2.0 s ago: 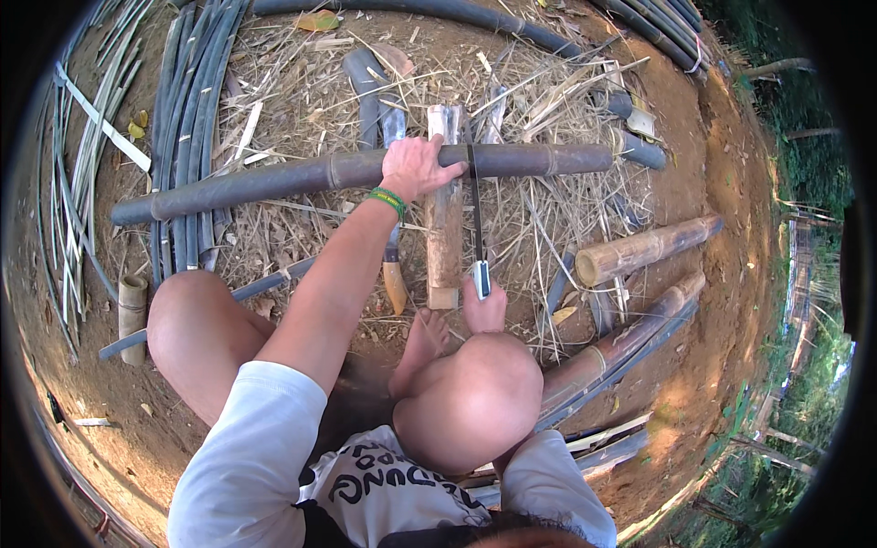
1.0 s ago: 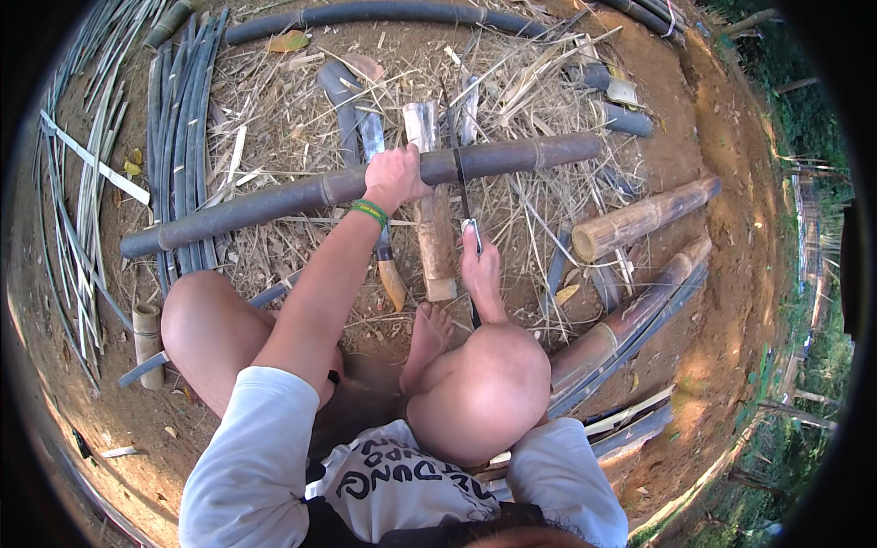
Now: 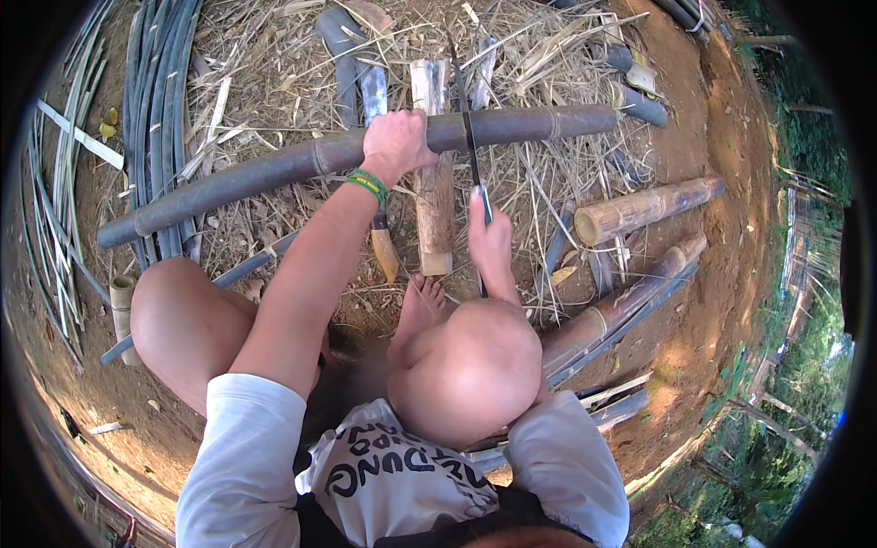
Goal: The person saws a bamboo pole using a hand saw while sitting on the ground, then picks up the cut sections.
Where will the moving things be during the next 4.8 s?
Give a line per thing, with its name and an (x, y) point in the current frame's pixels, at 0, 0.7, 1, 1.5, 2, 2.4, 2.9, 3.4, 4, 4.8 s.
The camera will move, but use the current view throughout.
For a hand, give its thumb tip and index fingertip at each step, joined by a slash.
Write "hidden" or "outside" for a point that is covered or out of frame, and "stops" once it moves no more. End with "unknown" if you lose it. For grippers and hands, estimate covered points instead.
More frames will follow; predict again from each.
hand saw: (476, 177) (482, 241) (468, 163) (473, 210) (485, 247) (480, 230) (487, 251) (485, 236) (467, 143) (473, 153)
right hand: (475, 204)/(474, 220) (476, 254)/(473, 267) (468, 196)/(468, 218) (469, 222)/(466, 241) (475, 261)/(471, 276) (474, 242)/(470, 258) (477, 257)/(472, 277) (476, 246)/(472, 262) (465, 168)/(464, 191) (465, 180)/(464, 206)

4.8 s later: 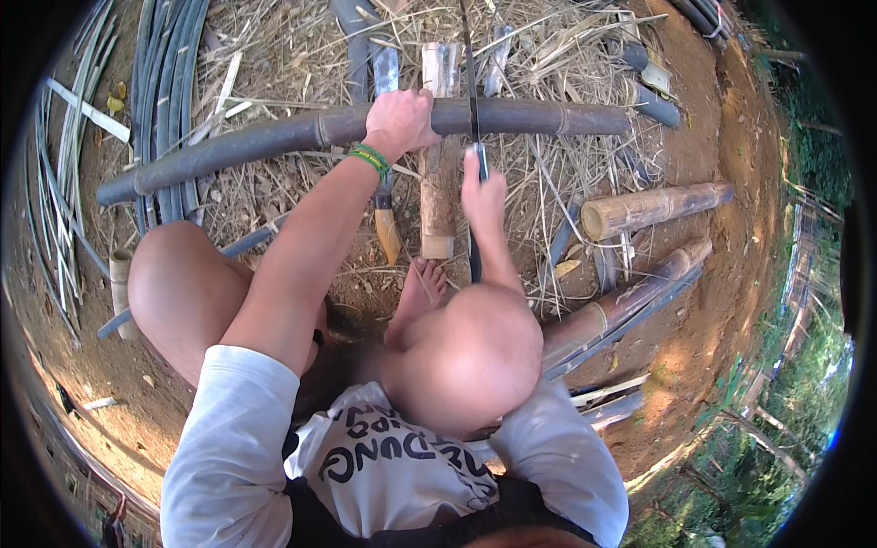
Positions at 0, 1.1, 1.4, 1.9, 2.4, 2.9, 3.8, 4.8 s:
hand saw: (476, 137) (483, 243) (463, 153) (481, 223) (485, 241) (473, 189) (473, 163) (466, 144)
left hand: (430, 136)/(413, 110) (433, 138)/(414, 109) (430, 136)/(411, 109) (425, 135)/(409, 110) (431, 139)/(413, 113) (433, 136)/(412, 110) (433, 136)/(410, 107) (433, 154)/(412, 126)
right hand: (465, 164)/(464, 190) (477, 238)/(469, 258) (468, 174)/(465, 198) (471, 228)/(469, 247) (477, 244)/(470, 261) (469, 215)/(469, 235) (465, 192)/(465, 215) (462, 164)/(464, 190)

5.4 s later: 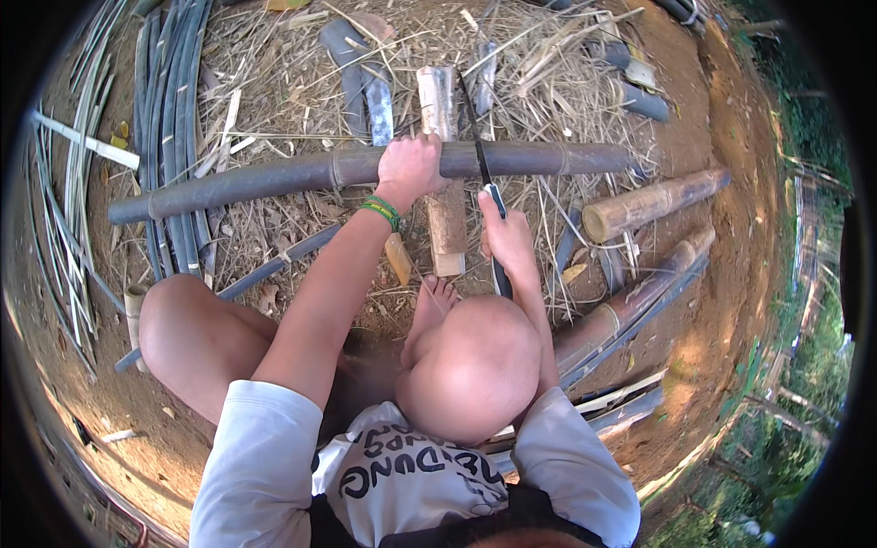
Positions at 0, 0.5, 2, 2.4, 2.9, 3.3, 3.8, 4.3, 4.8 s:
long dark bamboo pole: (366, 166) (364, 168) (359, 160) (362, 163) (352, 159) (350, 157) (368, 155) (350, 161) (345, 159)
hand saw: (485, 175) (485, 195) (486, 166) (498, 237) (486, 210) (488, 217) (490, 159) (472, 163) (483, 227)
left hand: (450, 183)/(431, 152) (439, 192)/(418, 149) (443, 174)/(422, 148) (440, 177)/(414, 151) (434, 170)/(409, 143) (432, 167)/(406, 142) (448, 167)/(422, 141) (427, 168)/(401, 143) (425, 164)/(399, 138)
right hand: (484, 198)/(484, 228) (479, 213)/(477, 230) (483, 195)/(484, 218) (486, 262)/(482, 268) (479, 236)/(484, 254) (481, 237)/(481, 263) (480, 176)/(483, 199) (466, 189)/(470, 214) (479, 256)/(482, 273)

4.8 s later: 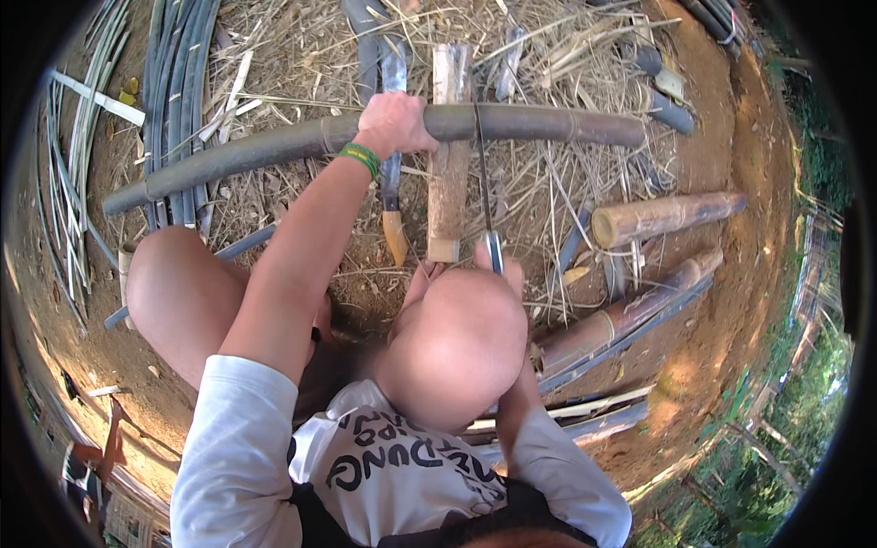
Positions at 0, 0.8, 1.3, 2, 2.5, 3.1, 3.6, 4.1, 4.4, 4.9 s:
long dark bamboo pole: (354, 130) (351, 135) (366, 136) (382, 141) (378, 135) (376, 125) (363, 128) (364, 140) stops
hand saw: (488, 216) (486, 198) (512, 125) (514, 242) (517, 236) (512, 231) (492, 211) (491, 205) (489, 202) (491, 157)
left hand: (435, 144)/(411, 115) (430, 146)/(409, 120) (438, 146)/(415, 117) (428, 161)/(423, 110) (430, 155)/(427, 107) (419, 137)/(416, 101) (414, 154)/(400, 101) (433, 153)/(423, 119) (439, 154)/(425, 123) (443, 156)/(430, 128)
right hand: (480, 246)/(482, 264) (478, 225)/(479, 243) (504, 150)/(498, 184) (498, 268)/(491, 284) (501, 263)/(492, 279) (497, 258)/(493, 270) (480, 237)/(475, 253) (483, 229)/(477, 246) (482, 225)/(478, 249) (482, 175)/(485, 211)

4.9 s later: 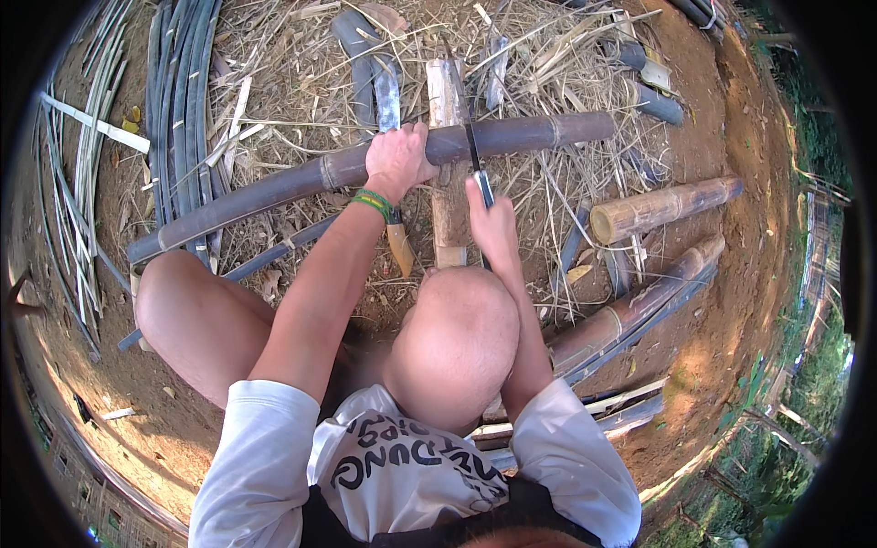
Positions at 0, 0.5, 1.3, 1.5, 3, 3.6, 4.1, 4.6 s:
long dark bamboo pole: (360, 162) (364, 161) (347, 164) (346, 162) (347, 155) (342, 156) (337, 154) (346, 149)
hand saw: (476, 163) (478, 147) (480, 203) (475, 197) (477, 188) (463, 167) (475, 226) (455, 147)
left hand: (431, 167)/(416, 141) (435, 166)/(421, 140) (424, 163)/(410, 140) (419, 158)/(404, 135) (419, 159)/(404, 134) (415, 164)/(397, 138) (410, 158)/(390, 131) (408, 153)/(391, 113)
right hand: (469, 181)/(476, 215) (471, 167)/(477, 200) (477, 221)/(480, 243) (470, 227)/(474, 246) (470, 214)/(475, 235) (456, 195)/(466, 218) (470, 256)/(478, 272) (450, 168)/(461, 191)

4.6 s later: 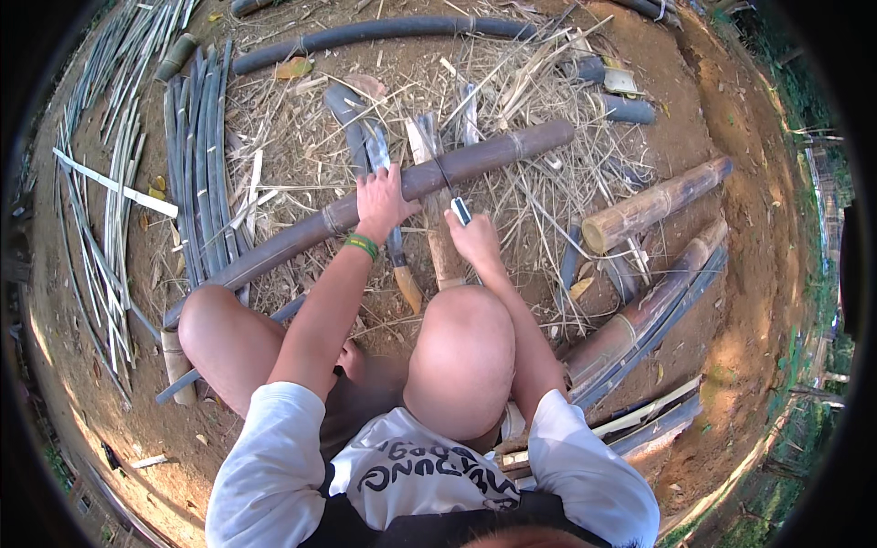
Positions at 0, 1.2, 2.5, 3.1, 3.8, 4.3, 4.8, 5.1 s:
hand saw: (452, 193) (466, 201) (483, 253) (483, 229) (474, 237) (500, 278) (489, 247) (489, 263)
left hand: (413, 204)/(394, 170) (428, 216)/(412, 183) (428, 210)/(411, 188) (434, 208)/(412, 185) (419, 207)/(400, 188) (430, 205)/(412, 184) (425, 211)/(405, 195) (420, 204)/(404, 186)
right hand: (450, 212)/(464, 232) (457, 219)/(469, 235) (479, 277)/(485, 299) (474, 254)/(487, 278) (472, 263)/(483, 284) (488, 288)/(496, 306) (482, 272)/(492, 290) (482, 277)/(490, 292)

